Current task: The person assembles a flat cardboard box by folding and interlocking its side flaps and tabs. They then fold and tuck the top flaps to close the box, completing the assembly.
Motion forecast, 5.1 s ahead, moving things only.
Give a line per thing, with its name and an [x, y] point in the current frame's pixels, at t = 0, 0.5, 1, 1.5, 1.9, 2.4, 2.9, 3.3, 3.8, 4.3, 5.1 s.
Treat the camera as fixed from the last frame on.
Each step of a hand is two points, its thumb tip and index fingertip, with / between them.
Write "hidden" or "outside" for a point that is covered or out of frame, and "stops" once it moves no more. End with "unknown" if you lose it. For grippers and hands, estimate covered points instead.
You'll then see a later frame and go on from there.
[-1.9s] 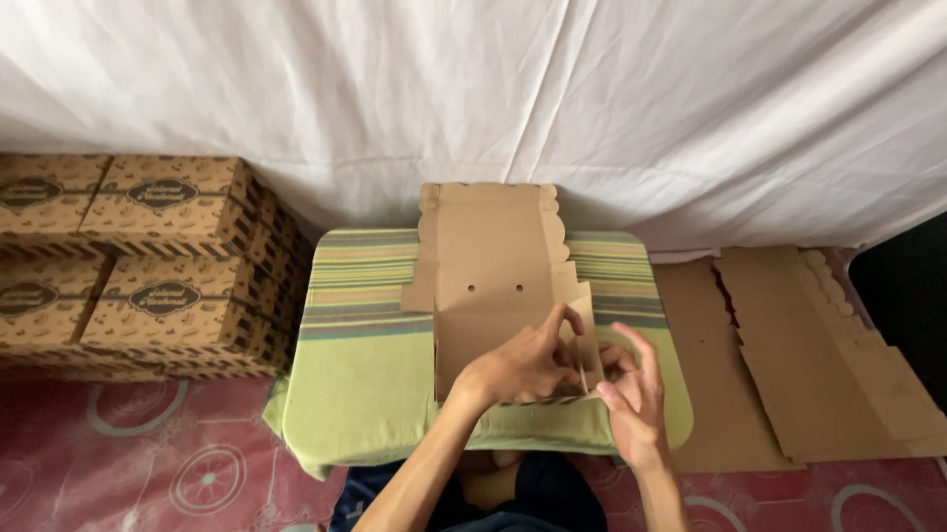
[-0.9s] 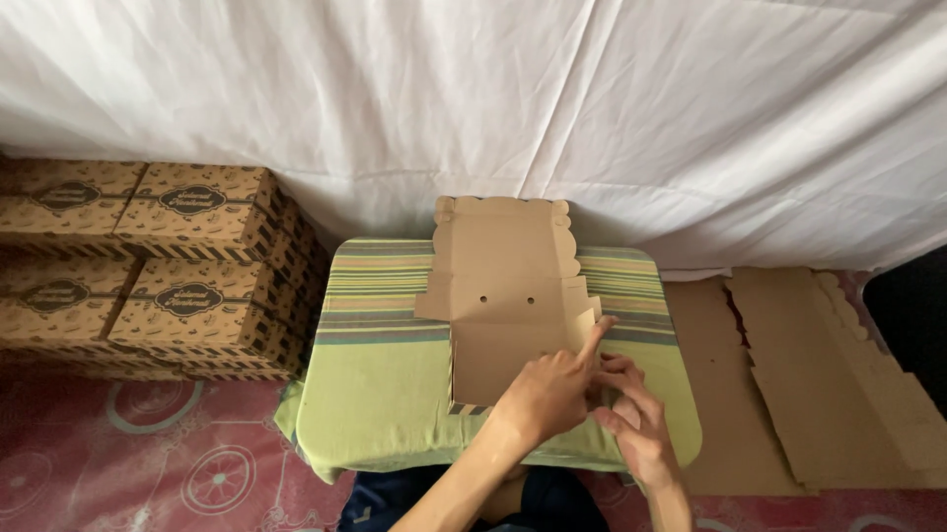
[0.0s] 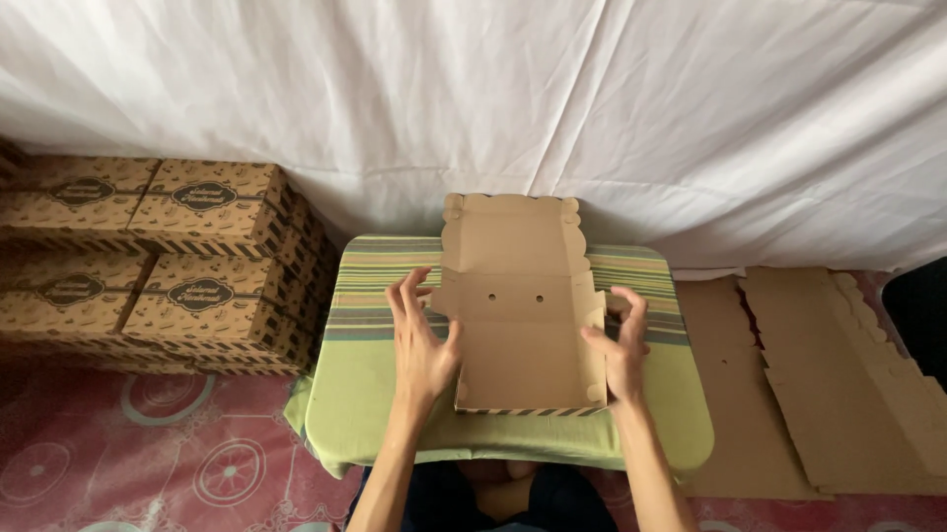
brown cardboard box with striped sides: [518, 304] [519, 303] [519, 306] [519, 306] [519, 310] [521, 318] [524, 322] stops
left hand: [455, 330]/[430, 270] [448, 320]/[431, 275] [443, 318]/[435, 275] [449, 320]/[436, 267] [452, 322]/[438, 266] [458, 314]/[451, 267] [441, 307]/[462, 299] [463, 307]/[463, 304] [549, 328]/[551, 315] [583, 332]/[574, 327] [580, 329]/[574, 328]
right hand: [580, 325]/[614, 288] [584, 327]/[596, 297] [588, 333]/[595, 301] [588, 339]/[583, 304] [584, 339]/[574, 304] [577, 332]/[591, 286] [604, 324]/[592, 293] [592, 329]/[588, 302] [584, 326]/[582, 302] [600, 328]/[616, 304] [606, 330]/[601, 314]

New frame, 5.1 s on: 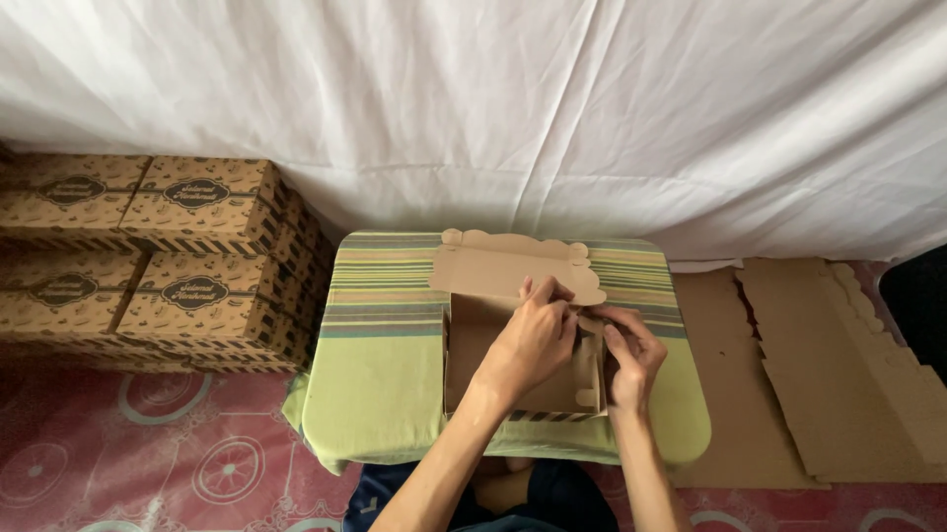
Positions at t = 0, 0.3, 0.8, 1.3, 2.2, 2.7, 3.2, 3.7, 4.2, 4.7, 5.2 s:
left hand: [577, 323]/[572, 322] [575, 323]/[568, 323] [579, 337]/[569, 328] [572, 332]/[563, 330] [575, 331]/[574, 326] [575, 339]/[574, 320] [566, 337]/[572, 324] [564, 350]/[578, 320] [570, 387]/[580, 328] [569, 367]/[574, 334] [498, 335]/[478, 325]
right hand: [603, 323]/[599, 308] [581, 328]/[585, 313] [587, 325]/[591, 316] [580, 330]/[588, 318] [585, 325]/[592, 318] [595, 324]/[600, 299] [586, 330]/[586, 321] [585, 330]/[581, 318] [591, 329]/[585, 317] [589, 321]/[589, 301] [592, 323]/[598, 294]

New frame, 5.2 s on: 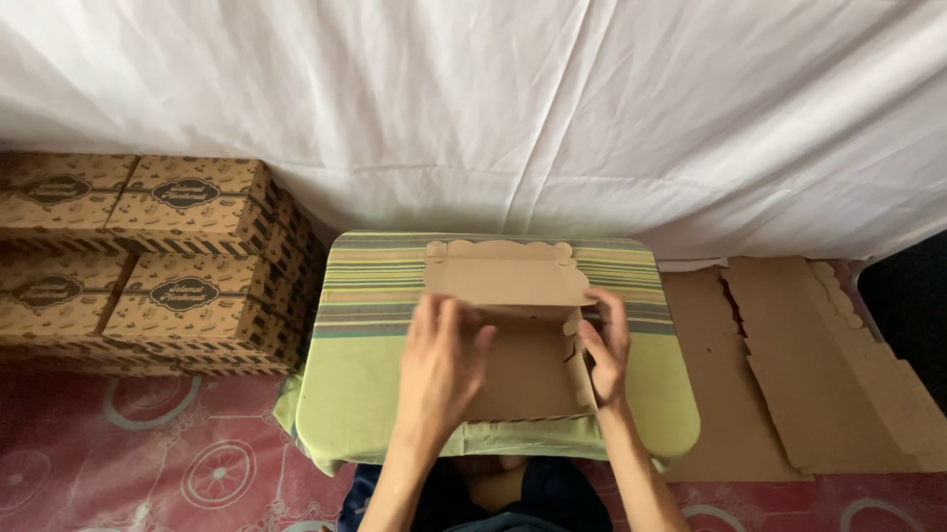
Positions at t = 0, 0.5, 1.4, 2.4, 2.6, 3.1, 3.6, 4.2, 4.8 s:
brown cardboard box with striped sides: [511, 328] [522, 291] [517, 305] stops
left hand: [492, 333]/[473, 323] [455, 330]/[443, 303] [434, 297]/[439, 280] [449, 303]/[447, 290] [448, 302]/[449, 290] [449, 301]/[449, 291] [445, 303]/[451, 293] [460, 309]/[449, 297] [463, 314]/[447, 299]
right hand: [584, 320]/[589, 292] [587, 321]/[585, 276] [502, 293]/[482, 254] [475, 327]/[451, 284] [474, 324]/[450, 277] [484, 329]/[455, 280] [484, 332]/[452, 281] [474, 337]/[444, 286] [460, 296]/[460, 311]

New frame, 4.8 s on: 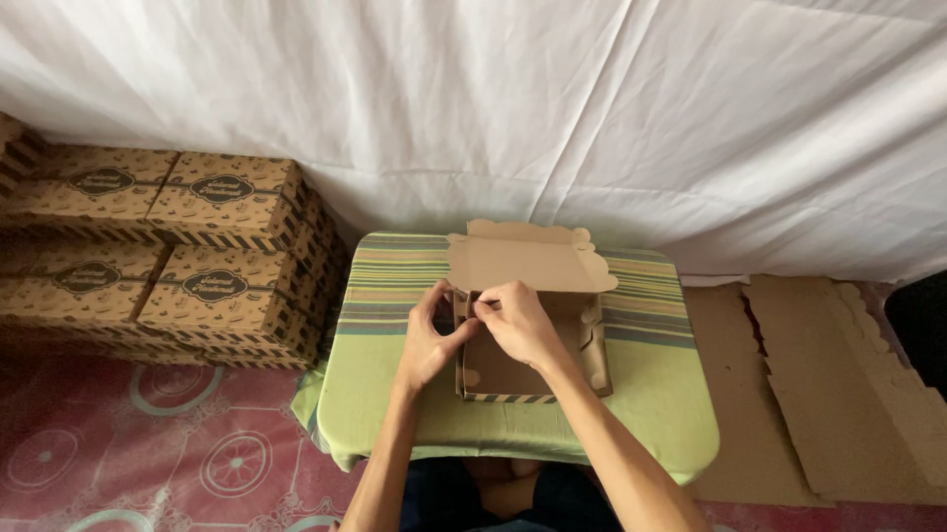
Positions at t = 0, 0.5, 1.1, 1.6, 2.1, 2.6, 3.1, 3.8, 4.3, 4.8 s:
brown cardboard box with striped sides: [531, 309] [532, 311] [532, 312] [532, 313] [531, 312] [481, 269] [503, 286] [518, 288] stops
left hand: [482, 321]/[467, 304] [475, 320]/[474, 291] [476, 320]/[472, 296] [481, 319]/[467, 301] [466, 384]/[465, 334] [484, 379]/[481, 378] [454, 367]/[449, 356] [449, 367]/[433, 336] [440, 361]/[439, 344] [438, 362]/[438, 339]
right hand: [478, 303]/[477, 318] [487, 312]/[484, 319] [600, 305]/[612, 324] [586, 329]/[597, 344] [606, 393]/[600, 335] [548, 395]/[600, 337] [598, 321]/[614, 285] [595, 305]/[618, 270] [552, 392]/[571, 340] [591, 391]/[588, 343]

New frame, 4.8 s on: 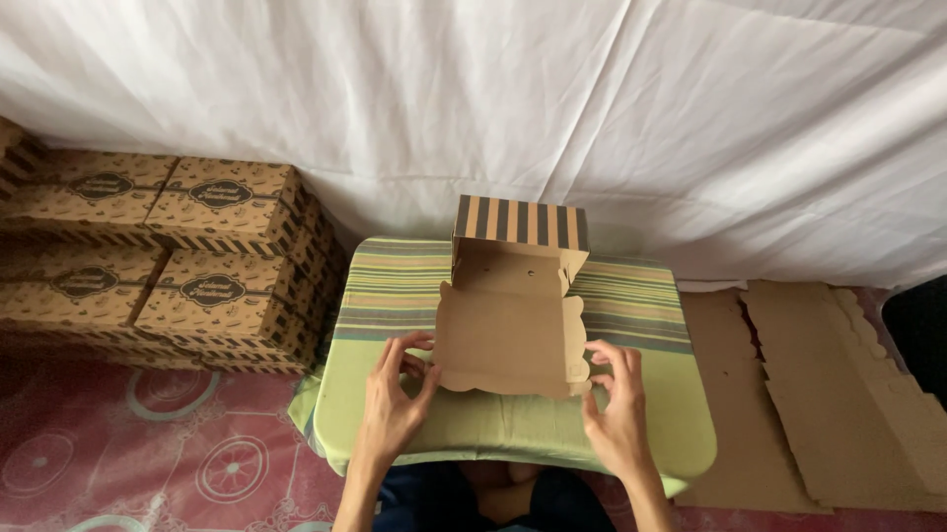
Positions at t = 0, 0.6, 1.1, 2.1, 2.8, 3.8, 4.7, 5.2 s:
left hand: [435, 366]/[435, 343] [440, 381]/[449, 359] [444, 363]/[438, 345] [460, 349]/[449, 356] [438, 351]/[447, 347] [455, 355]/[456, 347] stops
right hand: [588, 395]/[585, 347] [574, 407]/[585, 374] [575, 368]/[579, 350] [543, 361]/[547, 354] [468, 367]/[456, 352] [474, 375]/[458, 354] [472, 373]/[464, 359] [474, 372]/[462, 361]

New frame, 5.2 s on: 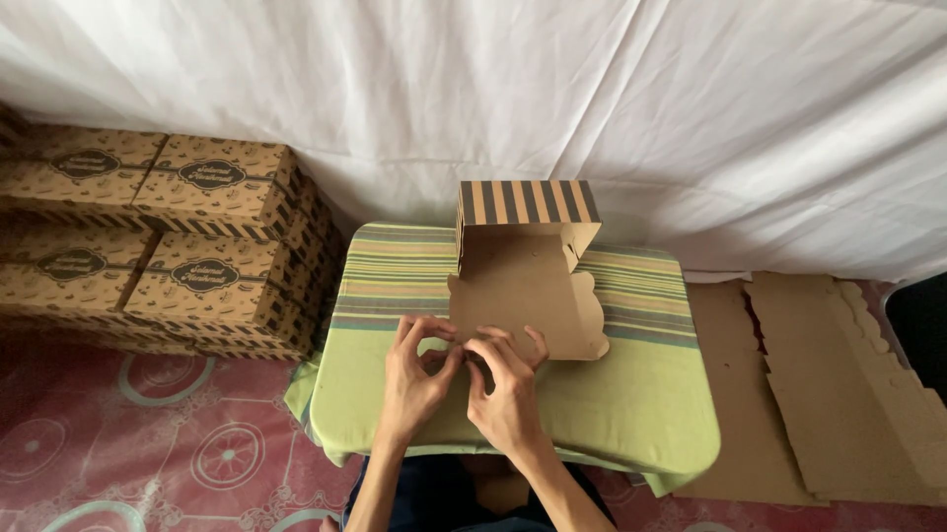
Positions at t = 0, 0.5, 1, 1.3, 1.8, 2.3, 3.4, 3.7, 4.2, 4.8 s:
left hand: [458, 346]/[457, 336] [457, 347]/[458, 337] [466, 349]/[464, 335] [464, 351]/[458, 329] [468, 355]/[467, 344] [464, 343]/[457, 357] [574, 365]/[581, 355] [570, 375]/[593, 340] [573, 367]/[583, 349] [577, 371]/[577, 361]
right hand: [475, 363]/[464, 352] [474, 357]/[464, 351] [485, 357]/[467, 354] [473, 348]/[468, 338] [479, 347]/[453, 335] [608, 351]/[601, 340] [606, 358]/[605, 329] [600, 358]/[594, 334] [593, 353]/[600, 329] [583, 354]/[593, 335]

